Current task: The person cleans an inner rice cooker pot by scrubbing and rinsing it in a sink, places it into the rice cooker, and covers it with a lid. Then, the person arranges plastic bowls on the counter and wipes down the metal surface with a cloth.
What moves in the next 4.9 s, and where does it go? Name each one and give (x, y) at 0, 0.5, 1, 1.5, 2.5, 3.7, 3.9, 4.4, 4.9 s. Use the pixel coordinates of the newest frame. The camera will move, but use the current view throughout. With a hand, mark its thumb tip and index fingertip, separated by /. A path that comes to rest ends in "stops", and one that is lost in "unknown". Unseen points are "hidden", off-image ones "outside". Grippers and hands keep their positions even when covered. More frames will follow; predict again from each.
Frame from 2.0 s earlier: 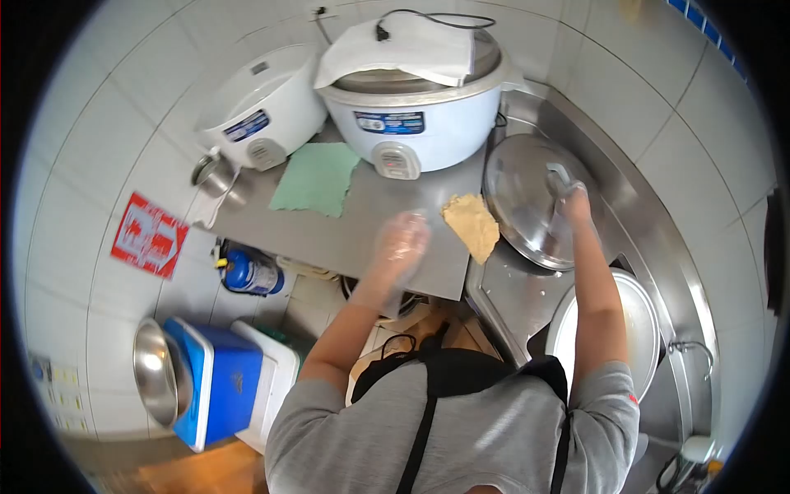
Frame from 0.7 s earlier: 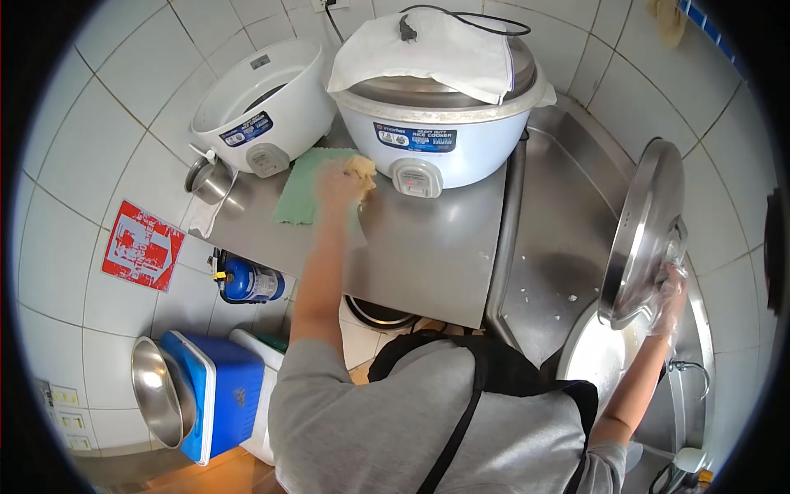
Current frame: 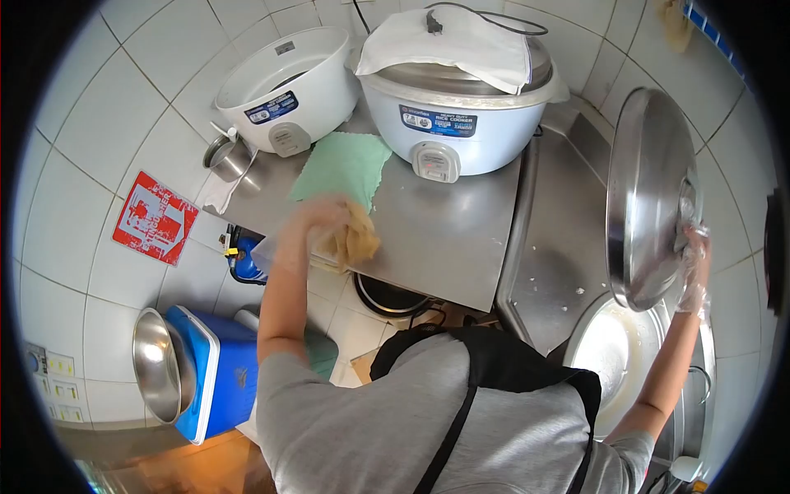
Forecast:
large steel lid: (653, 198) (623, 158) (643, 174) (654, 199) (496, 38) (464, 47) stops
yellow cloth: (353, 236) (401, 193) (323, 214) (313, 290) (325, 260) (454, 147) (453, 221) (448, 229) (357, 348)
left hand: (348, 215)/(354, 206) (402, 197)/(403, 196) (313, 211)/(313, 206) (309, 276)/(312, 266) (310, 258)/(312, 243) (457, 165)/(462, 154) (442, 207)/(449, 201) (430, 234)/(437, 227) (347, 340)/(346, 330)
right hand: (690, 228)/(689, 224) (671, 179)/(666, 174) (695, 200)/(691, 191) (696, 231)/(692, 221) (530, 6)/(528, 11) (598, 160)/(591, 157) (628, 229)/(622, 226) (613, 282)/(609, 277) (589, 320)/(581, 311)

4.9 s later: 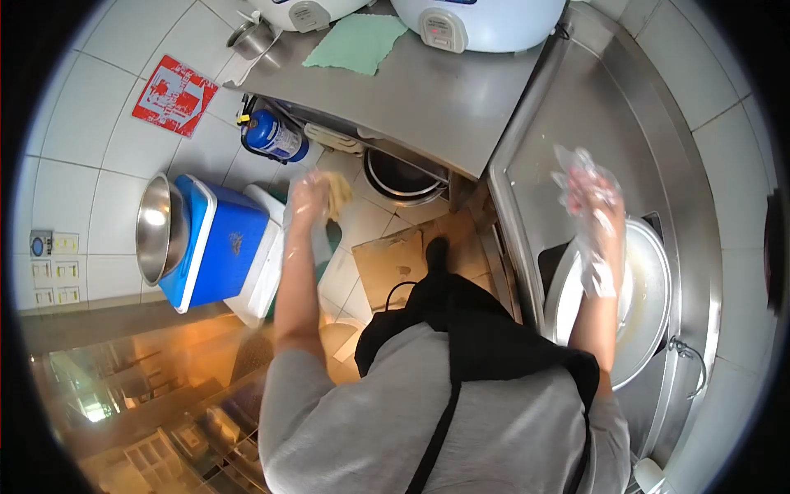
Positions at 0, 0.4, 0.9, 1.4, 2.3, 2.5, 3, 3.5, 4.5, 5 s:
yellow cloth: (334, 193) (436, 66) (494, 112) (565, 191) (567, 227) (611, 183) (518, 200) (509, 167) (555, 263) (621, 211)
left hand: (326, 182)/(328, 174) (448, 74)/(440, 70) (495, 101)/(486, 97) (576, 173)/(576, 177) (479, 124)/(480, 114) (479, 125)/(477, 113) (479, 123)/(475, 110) (480, 127)/(473, 113) (482, 127)/(477, 116) (484, 128)/(479, 118)
right hand: (582, 178)/(575, 173) (561, 279)/(562, 268) (612, 327)/(608, 318) (588, 191)/(595, 178) (587, 221)/(583, 211) (618, 181)/(617, 175) (534, 200)/(519, 188) (525, 160)/(513, 150) (566, 250)/(564, 252) (621, 213)/(621, 213)

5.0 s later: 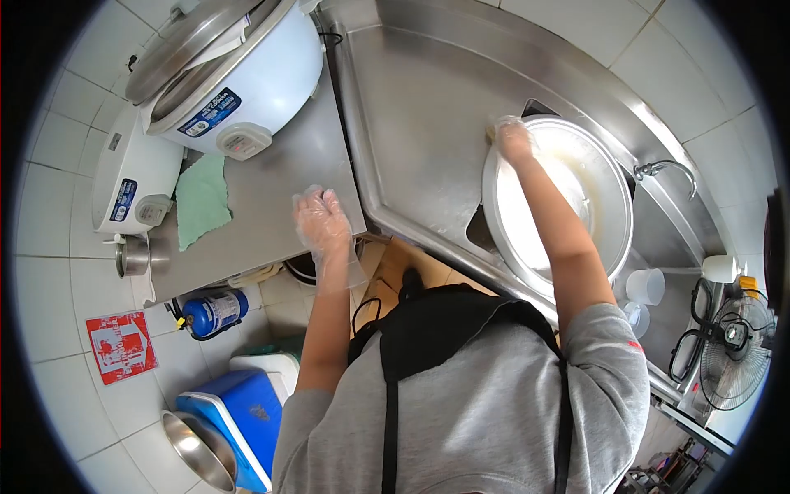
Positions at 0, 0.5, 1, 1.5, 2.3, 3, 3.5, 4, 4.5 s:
yellow cloth: (500, 127) (481, 228) (420, 203) stops
left hand: (330, 195)/(320, 190) (330, 194)/(321, 188) (326, 200)/(317, 191) (351, 221)/(341, 201) (496, 243)/(484, 223) (564, 245)/(549, 232) (612, 293)/(605, 289) (641, 338)/(634, 337) (656, 290)/(651, 291)
right hand: (500, 132)/(500, 131) (482, 229)/(485, 229) (445, 192)/(454, 176) (700, 191)/(699, 189) (672, 173)/(671, 172) (658, 207)/(655, 195) (670, 234)/(641, 220) (693, 362)/(693, 357) (689, 399)/(688, 402)

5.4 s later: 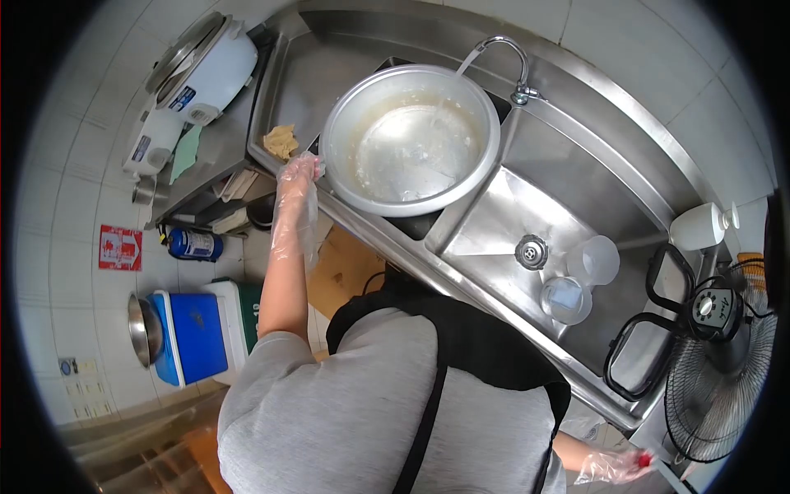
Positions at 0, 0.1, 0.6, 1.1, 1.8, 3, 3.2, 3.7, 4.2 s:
small red scrubber: (643, 459) (657, 418) (545, 127) (556, 100) (450, 176) (427, 117) (388, 123) (406, 151) (391, 175)
left hand: (311, 158)/(315, 158) (311, 151)/(317, 153) (273, 135)/(276, 137) (235, 149)/(238, 153) (350, 104)/(344, 84) stops
right hand: (647, 469)/(655, 463) (657, 436)/(670, 425) (550, 118)/(547, 118) (556, 91)/(553, 90) (457, 170)/(468, 165) (411, 126)/(422, 113) (382, 134)/(388, 121) (403, 160)/(406, 160) (397, 180)/(395, 179)

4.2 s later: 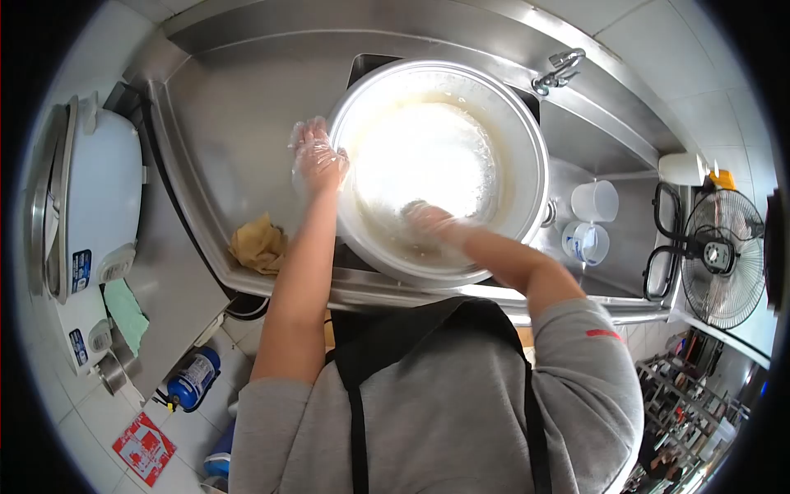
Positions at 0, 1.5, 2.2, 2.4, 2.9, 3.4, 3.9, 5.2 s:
small red scrubber: (415, 211) (445, 231) (483, 189) (475, 183) (474, 162) (403, 109) (451, 106) (380, 221)
left hand: (341, 148)/(321, 121) (334, 135)/(314, 121) (336, 135)/(316, 120) (335, 135)/(316, 120) (335, 135)/(318, 120) (335, 137)/(315, 120) (336, 136)/(318, 121) (343, 128)/(315, 117)
right hand: (419, 211)/(416, 211) (444, 234)/(441, 233) (484, 209)/(481, 203) (474, 206)/(471, 199) (460, 178)/(456, 169) (402, 115)/(401, 115) (440, 111)/(443, 111) (384, 217)/(387, 212)

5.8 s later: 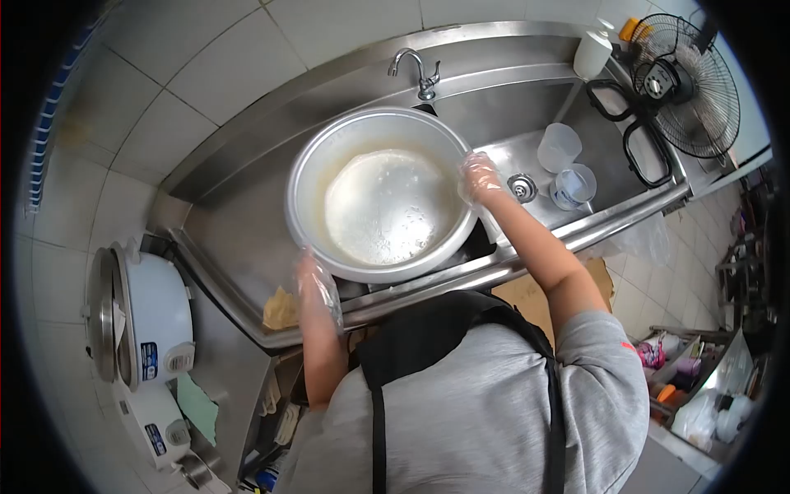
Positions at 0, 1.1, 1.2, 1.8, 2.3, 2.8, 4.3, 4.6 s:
yellow cloth: (280, 310) (280, 310) (280, 310) (280, 310) (280, 310) (280, 310) (309, 258) (348, 276)
inner rice cooker pot: (384, 194) (457, 80) (454, 78) (481, 69) (390, 147) (380, 192) (365, 194) (370, 198)
small red scrubber: (474, 167) hidden hidden (661, 167) stops
left hand: (306, 240)/(309, 244) (593, 47)/(573, 43) (600, 49)/(583, 44) (593, 44)/(568, 40) (342, 102)/(323, 103) (314, 242)/(319, 246) (321, 270)/(327, 262) (359, 286)/(358, 287)
right hand: (462, 175)/(465, 171) (519, 153)/(513, 146) (524, 162)/(524, 155) (646, 152)/(664, 159) (631, 136)/(645, 144) (492, 120)/(519, 93) (344, 270)/(337, 248) (347, 273)/(342, 255)

